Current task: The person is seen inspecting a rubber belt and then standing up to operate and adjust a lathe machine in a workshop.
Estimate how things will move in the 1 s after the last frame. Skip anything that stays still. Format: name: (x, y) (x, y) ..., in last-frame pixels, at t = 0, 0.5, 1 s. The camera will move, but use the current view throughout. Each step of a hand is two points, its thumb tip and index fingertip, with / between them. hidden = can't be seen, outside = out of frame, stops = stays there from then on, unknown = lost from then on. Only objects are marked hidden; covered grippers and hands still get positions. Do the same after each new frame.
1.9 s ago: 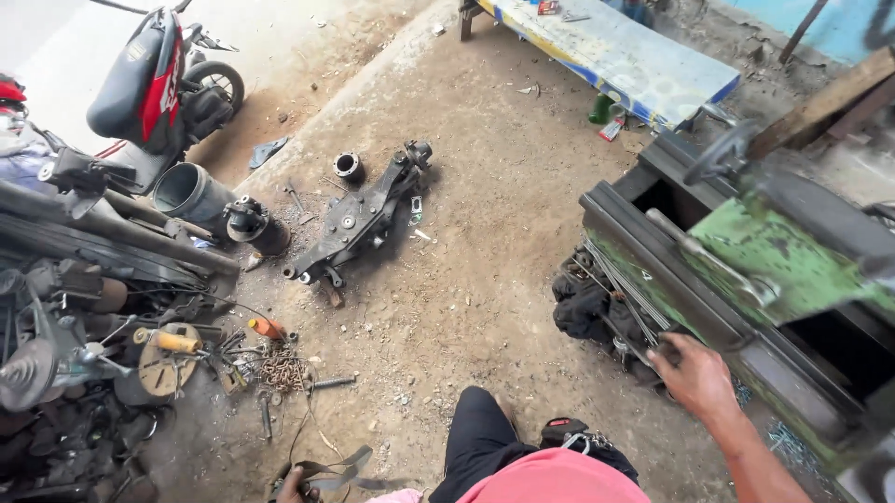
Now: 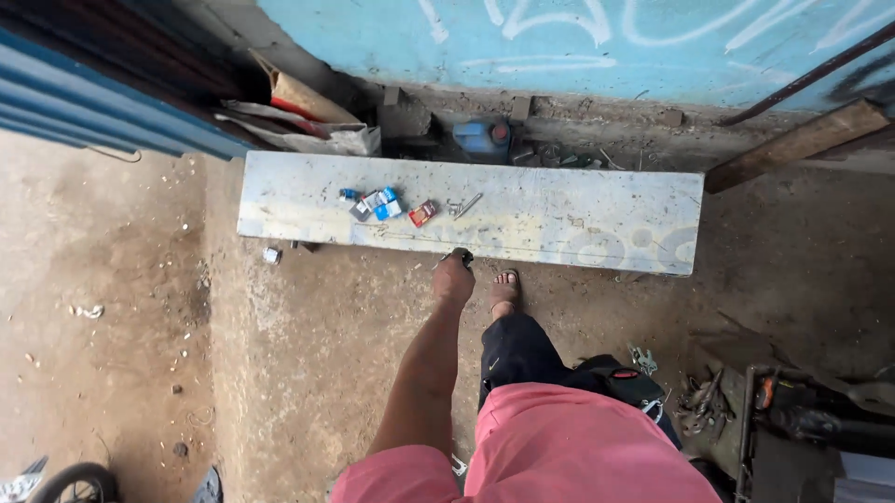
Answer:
small dark metal piece: (461, 256) (462, 217) (462, 217)
left hand: (465, 269)/(467, 258) (455, 303)/(439, 287) (529, 294)/(508, 283)

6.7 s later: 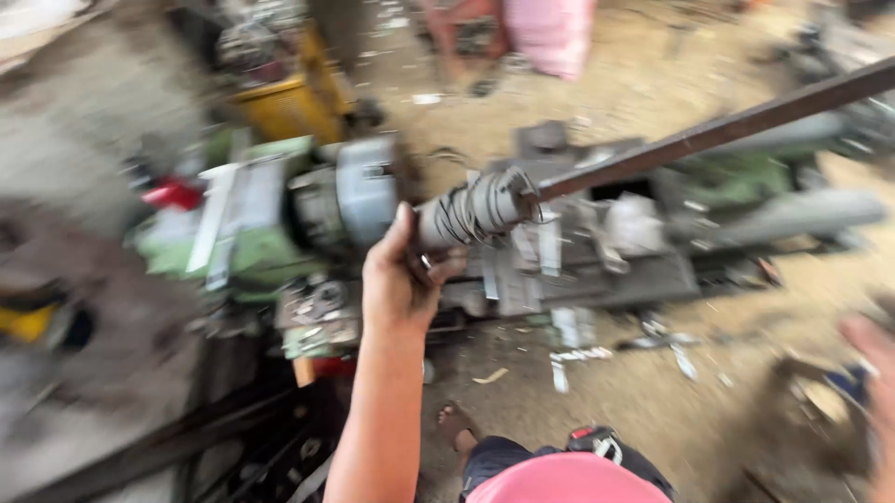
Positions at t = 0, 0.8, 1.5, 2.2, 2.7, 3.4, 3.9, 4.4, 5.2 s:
long dark rubber strip: hidden outside outside outside outside outside outside outside (875, 298)
long flat metal bar with wrapped cylindrical head: (615, 168) outside outside outside outside outside outside outside outside
left hand: (405, 207)/(432, 215) (666, 263)/(709, 299) outside outside outside outside outside outside outside

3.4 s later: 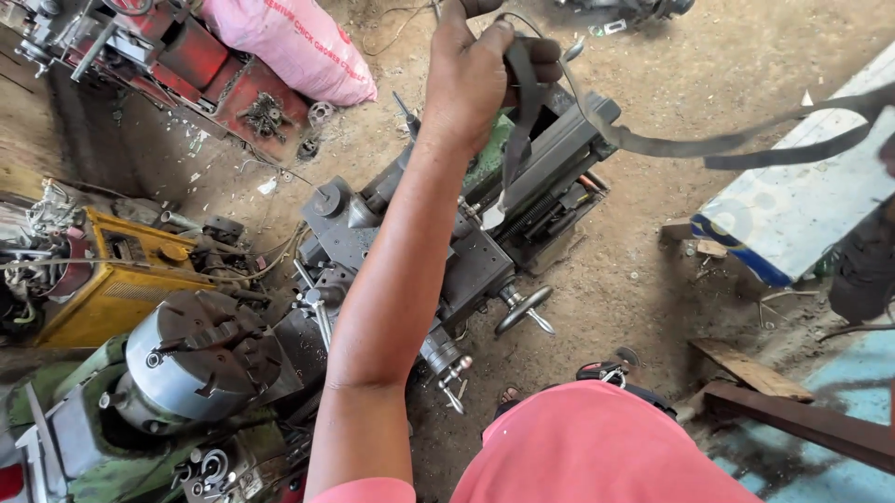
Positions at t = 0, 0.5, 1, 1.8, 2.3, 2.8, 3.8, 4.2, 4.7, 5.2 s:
long dark rubber strip: (629, 141) (656, 79) (687, 24) (545, 237) (492, 225) (493, 221) (573, 164) (573, 219) (605, 259) (590, 264)
long flat metal bar with wrapped cylindrical head: (870, 251) (680, 177) (742, 131) (834, 179) (777, 171) (782, 212) (740, 157) (740, 144) (672, 197) (667, 236)
left hand: (500, 24)/(505, 8) outside (632, 129)/(613, 116) (688, 271)/(654, 203) (616, 236)/(593, 184) (587, 257)/(587, 213) (567, 185)/(566, 187) (574, 191)/(591, 189) (622, 205)/(638, 200) (609, 214)/(620, 202)
right hand: (855, 95)/(834, 100) (621, 201)/(637, 173) (689, 121)/(692, 131) outside (732, 212)/(735, 139) (688, 224)/(710, 224) (730, 180)/(738, 163) (722, 152)/(725, 164) (660, 200)/(654, 178) (647, 232)/(656, 172)

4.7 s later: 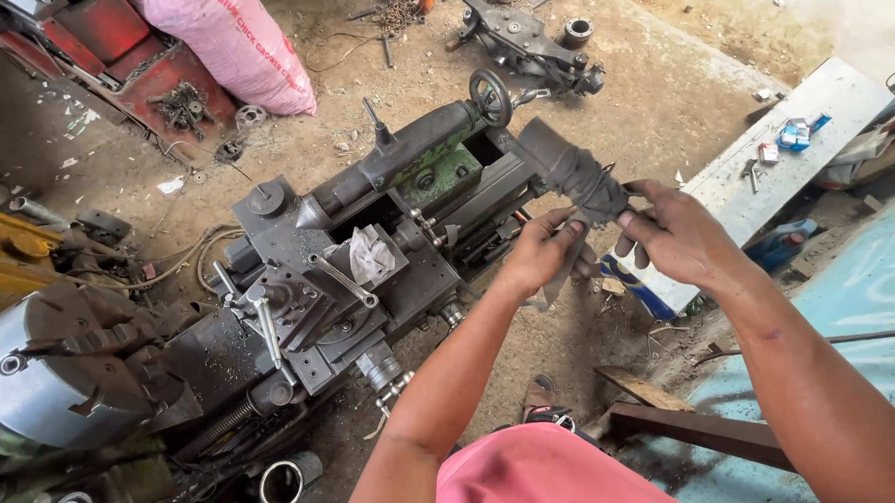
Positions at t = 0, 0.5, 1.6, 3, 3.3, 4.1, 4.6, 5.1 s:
long dark rubber strip: (562, 272) (557, 272) (552, 291) (609, 213) (588, 222) (506, 297) (498, 289) (547, 176)
long flat metal bar with wrapped cylindrical head: (629, 217) (628, 248) (619, 250) (707, 158) (695, 188) (561, 355) (551, 352) (664, 200)
left hand: (581, 225)/(592, 223) (573, 230)/(583, 220) (583, 221)/(573, 225) (567, 270)/(567, 298) (532, 258)/(519, 295) (484, 226)/(494, 234) (484, 221)/(488, 233) (494, 222)/(512, 205)
right hand: (622, 218)/(614, 201) (614, 242)/(619, 194) (611, 254)/(601, 218) (664, 155)/(701, 126) (659, 179)/(680, 149) (542, 371)/(525, 318) (528, 396)/(510, 303) (656, 206)/(641, 163)

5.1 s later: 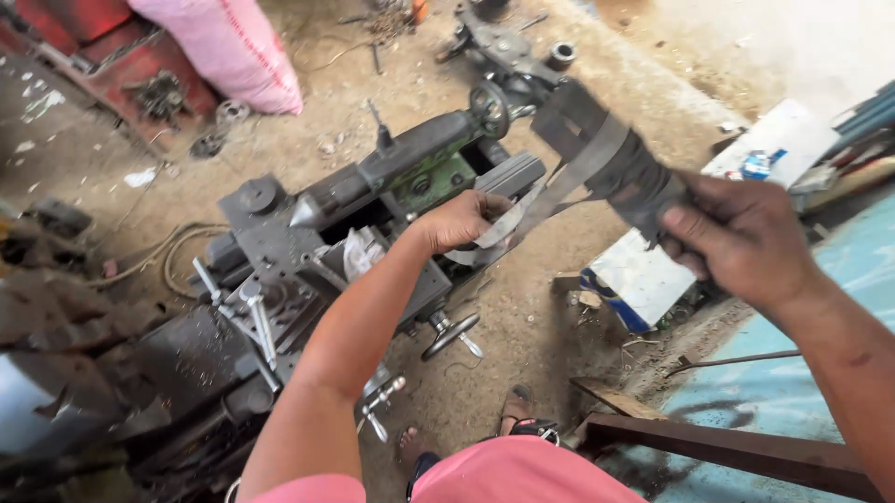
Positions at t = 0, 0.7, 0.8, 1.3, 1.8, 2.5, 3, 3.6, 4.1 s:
long dark rubber strip: (559, 189) (647, 210) (631, 188) (658, 250) (652, 270) (653, 195) (664, 180) (666, 206) (614, 228)
long flat metal bar with wrapped cylindrical head: (678, 217) (753, 187) (742, 193) (735, 209) (720, 239) (689, 214) (742, 179) (768, 157) (684, 211)
left hand: (502, 231)/(517, 215) (580, 195)/(573, 180) (632, 233)/(626, 209) (629, 198)/(592, 165) (542, 240)/(519, 173) (659, 200)/(661, 199) (655, 199)/(665, 216) (617, 283)/(609, 301) (607, 246)/(578, 268)
right hand: (671, 222)/(656, 180) (715, 197)/(743, 169) (697, 204)/(726, 165) (700, 213)/(721, 200) (701, 238)/(700, 223) (667, 242)/(665, 207) (702, 171)/(723, 155) (735, 159)/(747, 137) (659, 207)/(661, 201)

